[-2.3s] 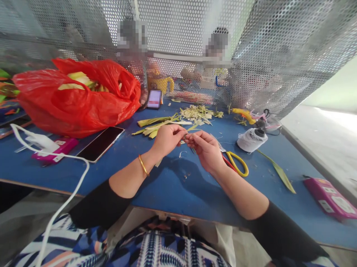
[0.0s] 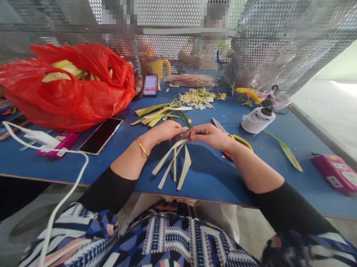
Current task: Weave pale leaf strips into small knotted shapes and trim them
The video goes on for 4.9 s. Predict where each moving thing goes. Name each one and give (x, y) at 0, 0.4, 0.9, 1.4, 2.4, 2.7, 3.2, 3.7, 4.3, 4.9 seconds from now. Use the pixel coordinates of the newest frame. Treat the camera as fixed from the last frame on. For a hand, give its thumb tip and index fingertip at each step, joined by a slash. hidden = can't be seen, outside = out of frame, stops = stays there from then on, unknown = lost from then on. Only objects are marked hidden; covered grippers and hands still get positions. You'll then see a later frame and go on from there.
left hand: (187, 132)/(181, 137) (188, 124)/(185, 131) (189, 128)/(188, 134) (193, 143)/(193, 140) (196, 139)/(191, 137) (197, 139)/(188, 136) (188, 137)/(188, 135) (187, 134)/(191, 131) (186, 132)/(189, 130) (182, 132)/(185, 133)
right hand: (190, 140)/(193, 143) (191, 137)/(193, 139) (192, 138)/(193, 140) (193, 138)/(194, 141) (194, 135)/(195, 138) (193, 140)/(196, 143) (194, 138)/(187, 134) (190, 136)/(186, 134) (193, 135)/(193, 136) (190, 135)/(191, 136)

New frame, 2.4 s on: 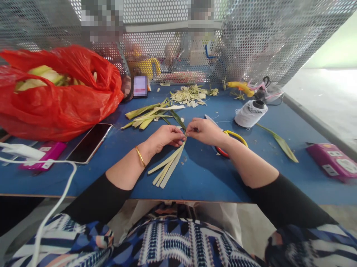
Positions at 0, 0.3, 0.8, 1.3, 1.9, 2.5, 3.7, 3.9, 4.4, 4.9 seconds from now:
left hand: (188, 138)/(183, 137) (189, 137)/(181, 135) (181, 137)/(180, 134) (179, 134)/(183, 130) (179, 131)/(181, 129) (174, 131)/(178, 132) (181, 127)/(176, 136) (180, 127)/(176, 136) (184, 135)/(183, 133) (188, 133)/(183, 135)
right hand: (187, 134)/(188, 137) (186, 139)/(189, 142) (187, 137)/(179, 134) (184, 135)/(179, 134) (186, 134)/(186, 135) (181, 134)/(183, 136) (180, 138)/(184, 138) (179, 138)/(184, 138) (181, 134)/(186, 134) (185, 132)/(183, 129)

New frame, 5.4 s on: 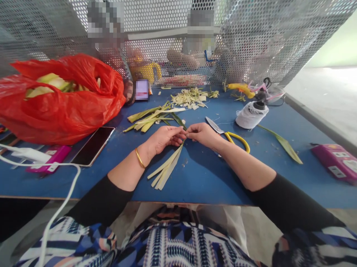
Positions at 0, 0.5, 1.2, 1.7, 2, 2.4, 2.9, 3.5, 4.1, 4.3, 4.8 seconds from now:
bunch of pale leaf strips: (176, 153) (176, 153) (176, 147) (169, 141) (167, 140) (163, 139) stops
scissors with red and yellow handles: (226, 136) (226, 136) (226, 136) (226, 136) (226, 136) (222, 138) (223, 138) (232, 135) (203, 161) (203, 160) (199, 158)
left hand: (187, 130)/(185, 135) (186, 132)/(185, 133) (187, 123)/(188, 134) (186, 124)/(181, 127) (181, 123)/(176, 127) (176, 120)/(173, 124) (177, 121)/(173, 124) (177, 120)/(173, 124) (173, 124)/(176, 124) (173, 124)/(176, 124) (172, 122)/(173, 127)
right hand: (185, 136)/(186, 138) (182, 140)/(183, 140) (182, 126)/(186, 130) (185, 123)/(187, 126) (182, 129)/(183, 132) (226, 145)/(225, 139) (226, 146)/(223, 134) (222, 139)/(221, 133) (210, 139)/(189, 159) (207, 137)/(189, 159) (199, 136)/(180, 154)

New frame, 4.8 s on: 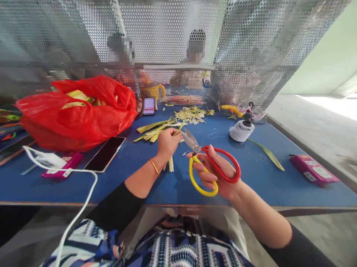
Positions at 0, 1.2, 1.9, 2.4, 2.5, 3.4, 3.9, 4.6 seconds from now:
bunch of pale leaf strips: (172, 148) (173, 150) (172, 149) (184, 148) (187, 147) (187, 140) (192, 146) (183, 141)
left hand: (180, 134)/(181, 138) (188, 132)/(179, 136) (168, 128)/(177, 130) (178, 128)/(184, 129) (176, 129)/(182, 130) (186, 141)/(189, 141) (191, 144)/(199, 145) (182, 132)/(186, 133)
right hand: (205, 144)/(192, 158) (184, 140)/(185, 142) (203, 118)/(202, 119) (177, 141)/(181, 144) (180, 139)/(184, 143) (185, 142)/(187, 139) (188, 133)/(195, 141) (183, 144)/(191, 153)

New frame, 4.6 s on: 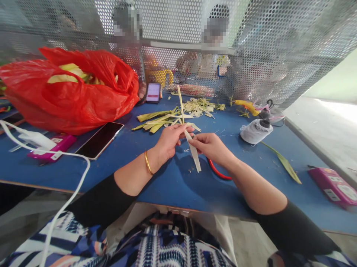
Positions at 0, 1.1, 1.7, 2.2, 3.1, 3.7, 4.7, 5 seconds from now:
bunch of pale leaf strips: (187, 136) (194, 148) (189, 138) (186, 136) (184, 138) (187, 138) (198, 134) (198, 133)
left hand: (187, 126)/(192, 127) (200, 145)/(205, 147) (189, 126)/(192, 129) (183, 122)/(189, 122) (186, 128)/(192, 129) (186, 133)/(188, 131) (193, 129)/(195, 132) (192, 128)/(196, 129)
right hand: (186, 140)/(195, 151) (194, 134)/(196, 139) (199, 132)/(197, 134) (192, 138)/(188, 137) (186, 147)/(182, 147) (186, 143)/(181, 141) (198, 129)/(200, 136) (198, 129)/(198, 135)

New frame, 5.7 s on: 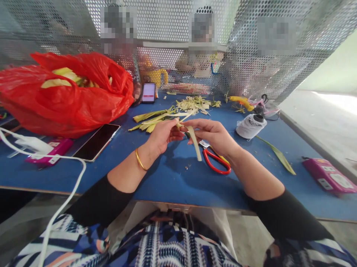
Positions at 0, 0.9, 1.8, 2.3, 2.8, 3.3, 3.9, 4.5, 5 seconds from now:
bunch of pale leaf strips: (187, 129) (192, 131) (193, 130) (188, 130) (188, 131) (190, 134) (194, 143) (197, 146) (196, 143)
left hand: (178, 120)/(184, 125) (192, 129)/(191, 135) (197, 132)/(194, 134) (191, 125)/(187, 128) (190, 132)/(190, 129) (192, 134)/(192, 132) (195, 147)/(196, 148) (204, 155)/(201, 154) (201, 144)/(199, 151)
right hand: (191, 133)/(184, 124) (192, 128)/(198, 137) (192, 125)/(199, 137) (201, 122)/(197, 122) (197, 127)/(202, 139) (192, 136)/(200, 147) (188, 133)/(194, 137) (206, 110)/(210, 119) (202, 113)/(204, 120)

